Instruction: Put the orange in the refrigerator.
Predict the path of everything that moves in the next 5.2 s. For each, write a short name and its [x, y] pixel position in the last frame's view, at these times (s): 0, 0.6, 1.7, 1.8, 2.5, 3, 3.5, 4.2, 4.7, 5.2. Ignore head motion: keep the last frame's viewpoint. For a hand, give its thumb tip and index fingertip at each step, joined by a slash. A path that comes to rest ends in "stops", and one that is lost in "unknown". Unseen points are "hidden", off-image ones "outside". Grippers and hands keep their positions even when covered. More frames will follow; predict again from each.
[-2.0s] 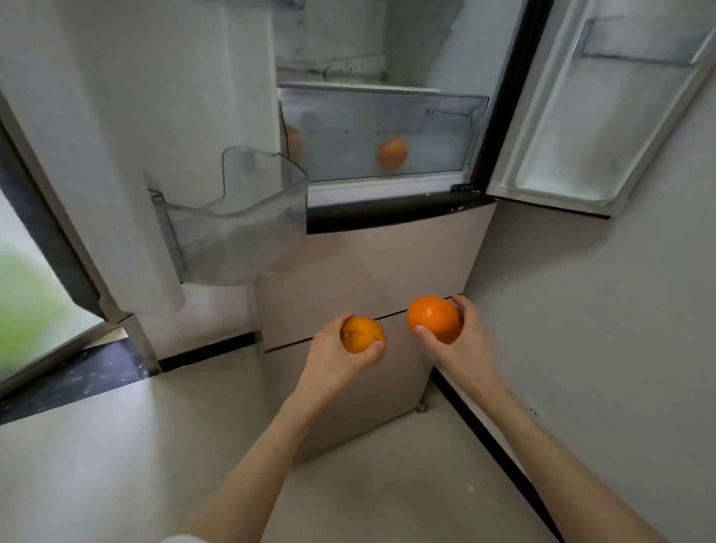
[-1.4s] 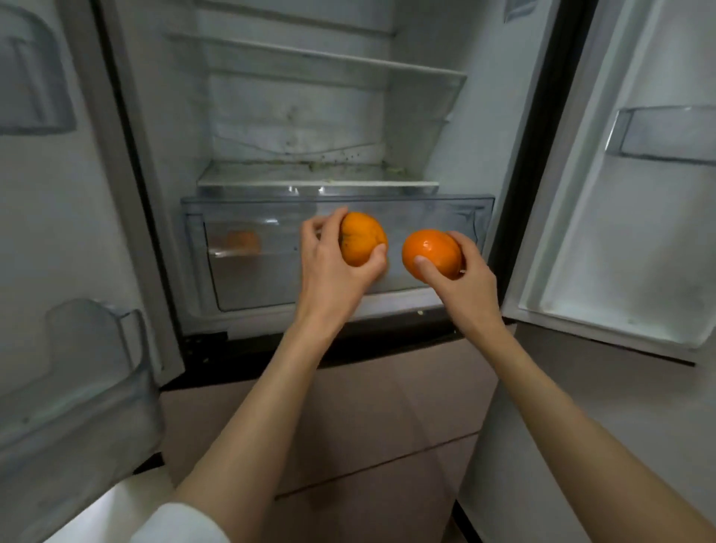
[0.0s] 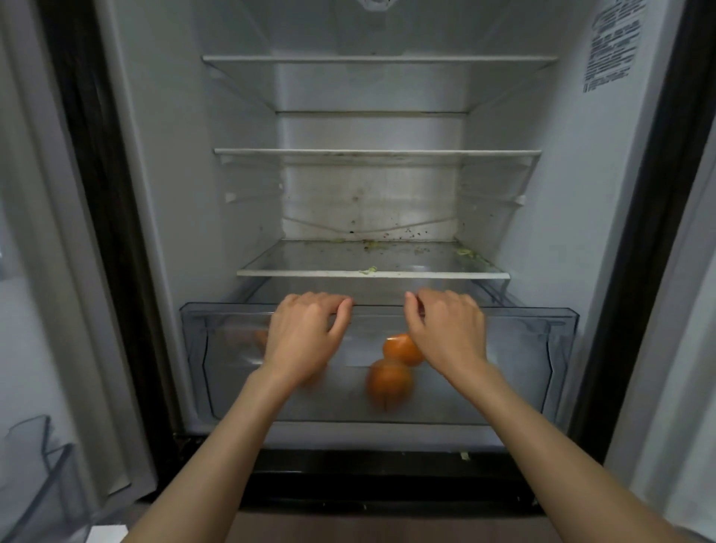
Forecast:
left hand: [348, 298]/[348, 303] [255, 530]/[258, 441] unknown
right hand: [409, 289]/[417, 311] [300, 506]/[316, 424] unknown

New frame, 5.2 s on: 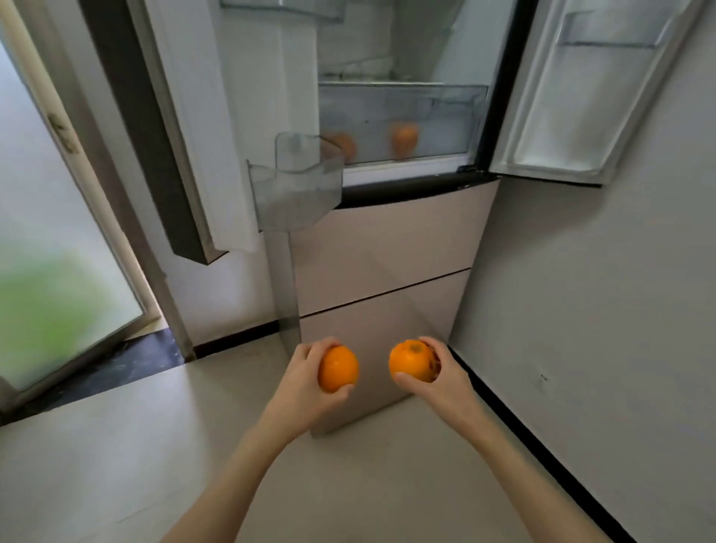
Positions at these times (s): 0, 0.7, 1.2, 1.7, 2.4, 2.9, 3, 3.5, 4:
orange: [338, 367] [414, 183] [399, 58] [363, 101] [366, 116] stops
orange with dark spots: [413, 362] [466, 156] [461, 41] [441, 78] [481, 72] stops
clear plastic fridge drawer: [397, 123] [397, 123] [397, 123] [397, 123] [402, 121] [393, 116] [390, 113] [379, 109] [388, 105]
left hand: [353, 386]/[341, 338] [432, 182]/[414, 155] [420, 60]/[405, 34] [386, 81]/[370, 76] [395, 93]/[397, 80] [383, 95]/[380, 80] [381, 100]/[376, 79] [372, 104]/[362, 76] [381, 124]/[370, 102]
right hand: [393, 376]/[414, 337] [453, 167]/[470, 146] [433, 54]/[441, 37] [407, 90]/[413, 97] [430, 98]/[429, 80] [416, 106]/[418, 74] [412, 102]/[417, 68] [398, 108]/[401, 80] [403, 130]/[401, 108]

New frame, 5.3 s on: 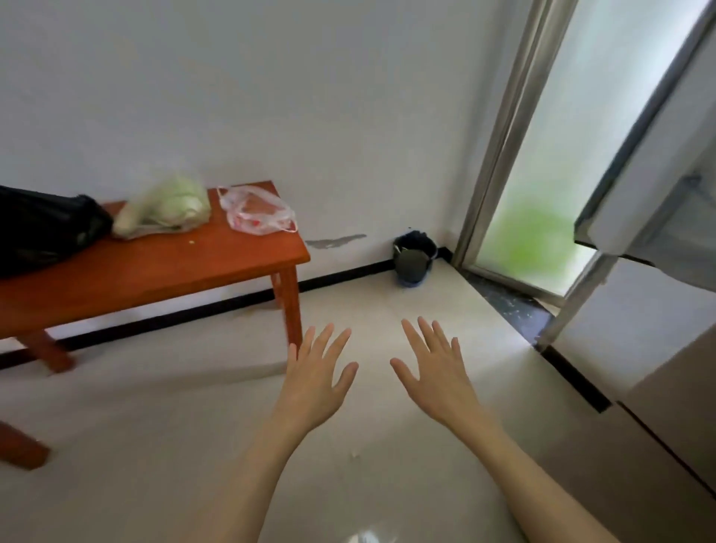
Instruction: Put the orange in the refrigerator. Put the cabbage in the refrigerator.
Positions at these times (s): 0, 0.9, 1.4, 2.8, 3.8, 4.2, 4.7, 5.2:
left hand: [356, 358]/[348, 321] [194, 221]/[187, 206] [166, 200]/[164, 187] [145, 200]/[144, 202] [145, 220]/[154, 217] [159, 167]/[160, 169] [173, 179]/[171, 199] [180, 194]/[174, 198]
right hand: [392, 352]/[405, 312] [228, 210]/[235, 190] [197, 191]/[202, 180] [184, 192]/[193, 203] [210, 203]/[207, 212] [194, 183]/[202, 195] [173, 186]/[202, 193] [183, 199]/[204, 203]

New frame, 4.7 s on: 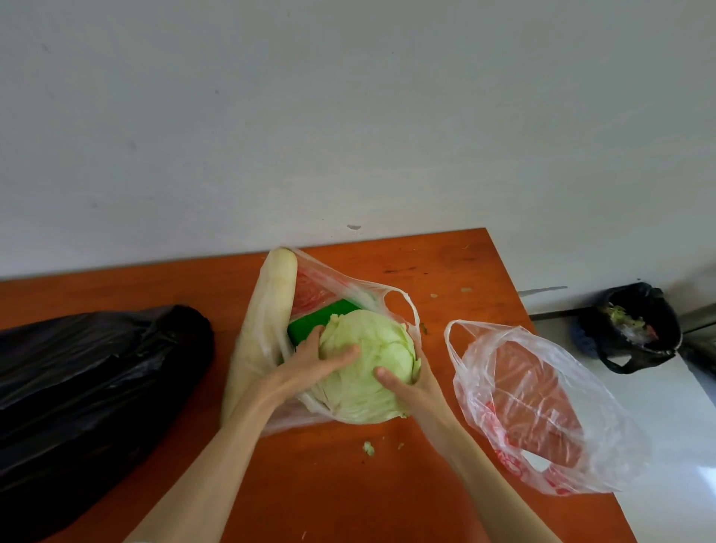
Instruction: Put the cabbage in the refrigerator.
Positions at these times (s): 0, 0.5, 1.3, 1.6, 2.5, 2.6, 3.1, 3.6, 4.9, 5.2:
green cabbage: [365, 366] [379, 387] [384, 337] [465, 300] hidden hidden hidden hidden hidden hidden
left hand: [365, 346]/[328, 323] [379, 394]/[340, 333] [390, 361]/[339, 252] [470, 360]/[376, 153] unknown
right hand: [369, 377]/[400, 329] [394, 429]/[410, 369] [399, 395]/[415, 310] [471, 402]/[501, 245] unknown

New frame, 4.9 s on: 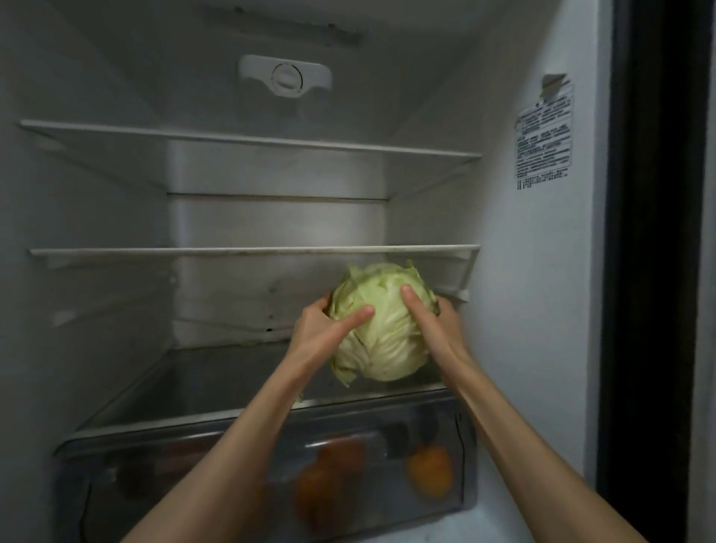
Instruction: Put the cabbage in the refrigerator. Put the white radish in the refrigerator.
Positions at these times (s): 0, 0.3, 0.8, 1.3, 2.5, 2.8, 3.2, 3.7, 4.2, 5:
left hand: [379, 310]/[354, 299] [374, 307]/[365, 302] [376, 311]/[358, 289] [378, 319]/[368, 293] outside unknown
right hand: [397, 286]/[399, 298] [391, 307]/[410, 300] [404, 321]/[424, 304] [408, 333]/[428, 311] outside unknown

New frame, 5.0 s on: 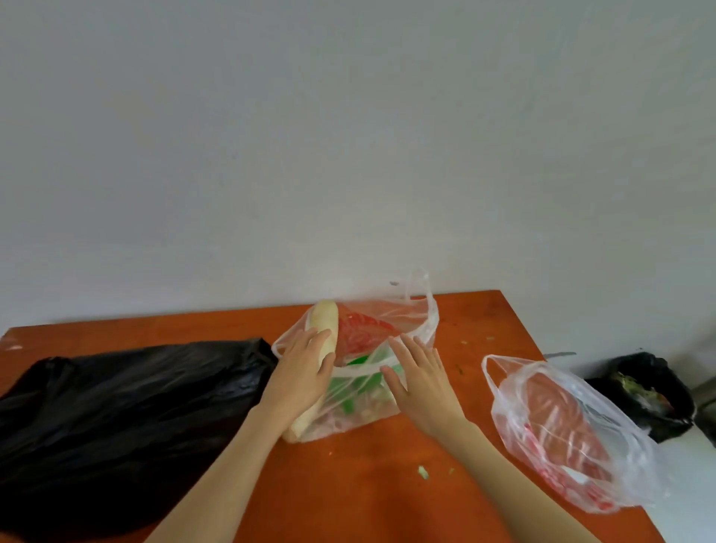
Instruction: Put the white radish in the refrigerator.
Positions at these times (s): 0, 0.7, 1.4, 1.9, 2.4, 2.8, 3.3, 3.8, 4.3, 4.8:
long white radish: [313, 364] [309, 373] [323, 311] [385, 224] [592, 445] hidden hidden hidden hidden hidden
left hand: [333, 351]/[330, 326] [339, 335]/[306, 312] [342, 307]/[306, 276] [425, 221]/[360, 164] [632, 458]/[566, 375] unknown
right hand: [379, 361]/[388, 331] [359, 363]/[368, 343] [330, 340]/[334, 313] [371, 312]/[403, 266] outside/[661, 536] unknown

